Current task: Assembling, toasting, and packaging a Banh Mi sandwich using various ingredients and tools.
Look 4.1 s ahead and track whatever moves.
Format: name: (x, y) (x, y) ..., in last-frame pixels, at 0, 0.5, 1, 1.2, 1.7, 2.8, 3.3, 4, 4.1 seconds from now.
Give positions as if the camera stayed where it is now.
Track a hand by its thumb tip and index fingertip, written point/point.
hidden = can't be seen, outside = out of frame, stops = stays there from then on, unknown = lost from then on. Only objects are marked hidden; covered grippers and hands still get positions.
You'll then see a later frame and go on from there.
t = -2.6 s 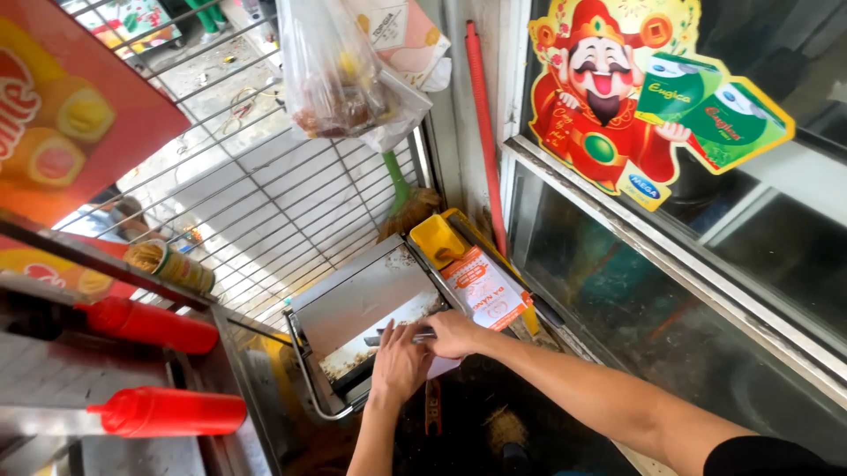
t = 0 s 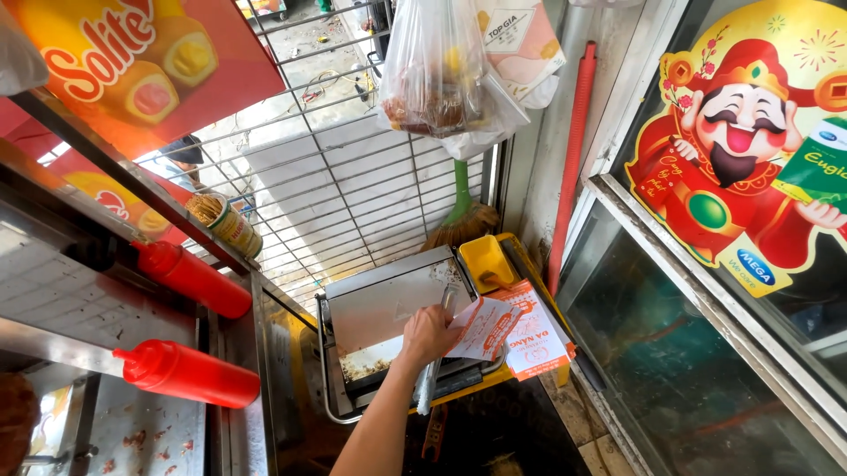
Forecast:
metal tongs: (435, 352) (437, 340) (434, 327) (458, 325) (453, 323) (475, 311) (477, 311) (485, 321) (483, 326)
white and orange paper bag: (483, 329) (483, 317) (469, 324) (481, 344) (472, 348) (438, 404) (446, 404) (437, 388) (438, 384)
left hand: (461, 331)/(451, 334) (465, 322)/(453, 330) (456, 330)/(450, 325) (464, 349)/(457, 344) (453, 359)/(446, 353) (432, 398)/(430, 385) (435, 394)/(434, 385) (432, 385)/(432, 375) (432, 388)/(431, 378)

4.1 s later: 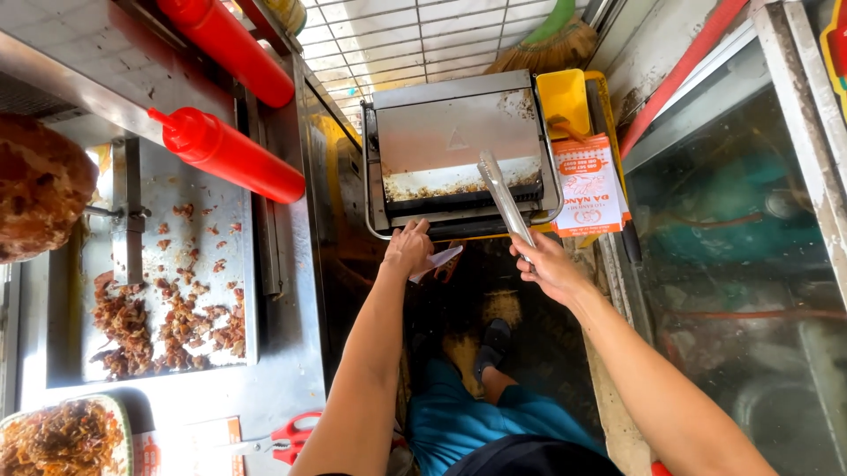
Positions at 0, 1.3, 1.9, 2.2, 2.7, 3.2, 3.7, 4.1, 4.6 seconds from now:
white and orange paper bag: (437, 262) (449, 255) (450, 254) (453, 256) (450, 253) (451, 250) stops
left hand: (431, 265)/(430, 255) (452, 257)/(442, 250) (449, 253)/(442, 249) (449, 254)/(441, 250) (450, 252)/(440, 245) stops

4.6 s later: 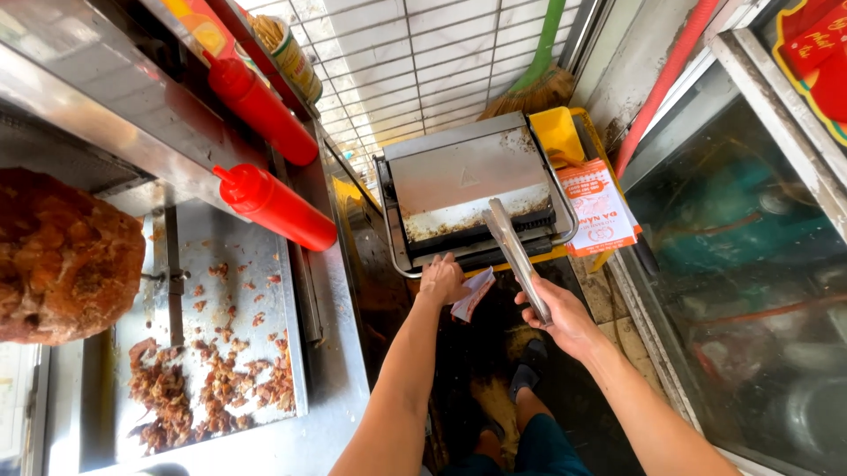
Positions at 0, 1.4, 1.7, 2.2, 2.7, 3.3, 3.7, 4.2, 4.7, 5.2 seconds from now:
metal tongs: (519, 259) (464, 230) (493, 266) (596, 343) (472, 369) outside (255, 381) (229, 393) stops
white and orange paper bag: (472, 295) (431, 156) (421, 194) (445, 296) (229, 427) outside outside outside outside outside
toasted banh mi sandwich: hidden (443, 190) (461, 225) (525, 315) (381, 416) outside outside outside outside outside
steel sandwich press lid: (472, 185) (457, 106) (449, 132) (452, 190) (425, 261) stops
left hand: (468, 291)/(461, 284) (407, 154)/(400, 146) (413, 188)/(400, 190) (432, 290)/(426, 294) (251, 449)/(259, 475) outside outside outside outside outside
right hand: (533, 278)/(523, 279) (473, 244)/(469, 245) (508, 284)/(502, 276) (649, 369)/(624, 357) (521, 359)/(491, 358) outside (285, 386)/(280, 366) outside outside outside

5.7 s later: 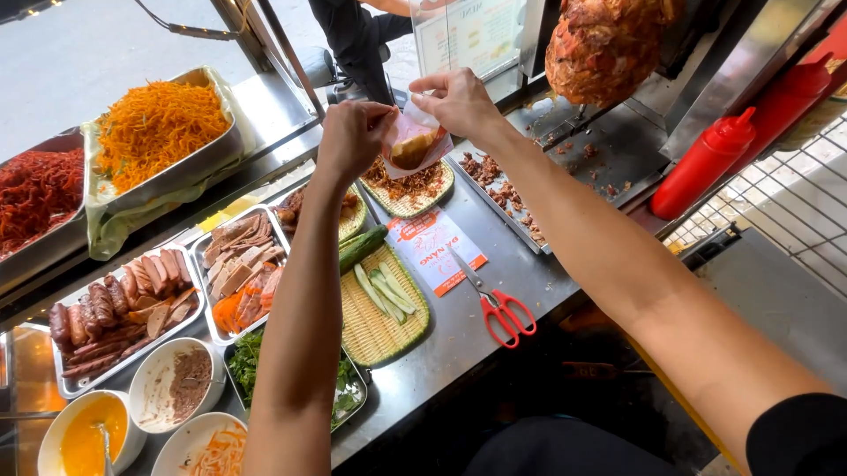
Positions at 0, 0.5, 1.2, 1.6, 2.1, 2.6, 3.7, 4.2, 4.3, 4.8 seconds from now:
metal tongs: (580, 215) (580, 215) (580, 215) (580, 215) (580, 215) (619, 203) (846, 393) outside outside outside
white and orange paper bag: (414, 141) (465, 240) (474, 235) (479, 229) stops
white and orange paper bag: (437, 249) (437, 249) (443, 290) (445, 292) (466, 317) (662, 372) outside outside outside (697, 348)
toasted banh mi sandwich: (413, 149) (489, 266) (485, 252) (503, 261) stops
steel sandwich press lid: (781, 304) (781, 304) (781, 304) (781, 304) (781, 304) (781, 304) outside outside outside outside
red-handled scissors: (492, 301) (492, 301) (492, 301) (492, 305) (514, 305) (708, 360) stops
left hand: (392, 120)/(395, 106) (478, 276)/(467, 264) (464, 333)/(460, 338) (479, 344)/(471, 329) (475, 360)/(476, 359) (617, 375)/(638, 361) outside outside/(839, 264) outside/(839, 268) (714, 343)/(698, 332)
right hand: (418, 103)/(414, 90) (497, 245)/(489, 236) (491, 263)/(485, 249) (493, 320)/(492, 305) (526, 295)/(527, 286) (625, 239)/(636, 228) (835, 417)/(810, 407) outside/(829, 416) outside/(836, 405) outside

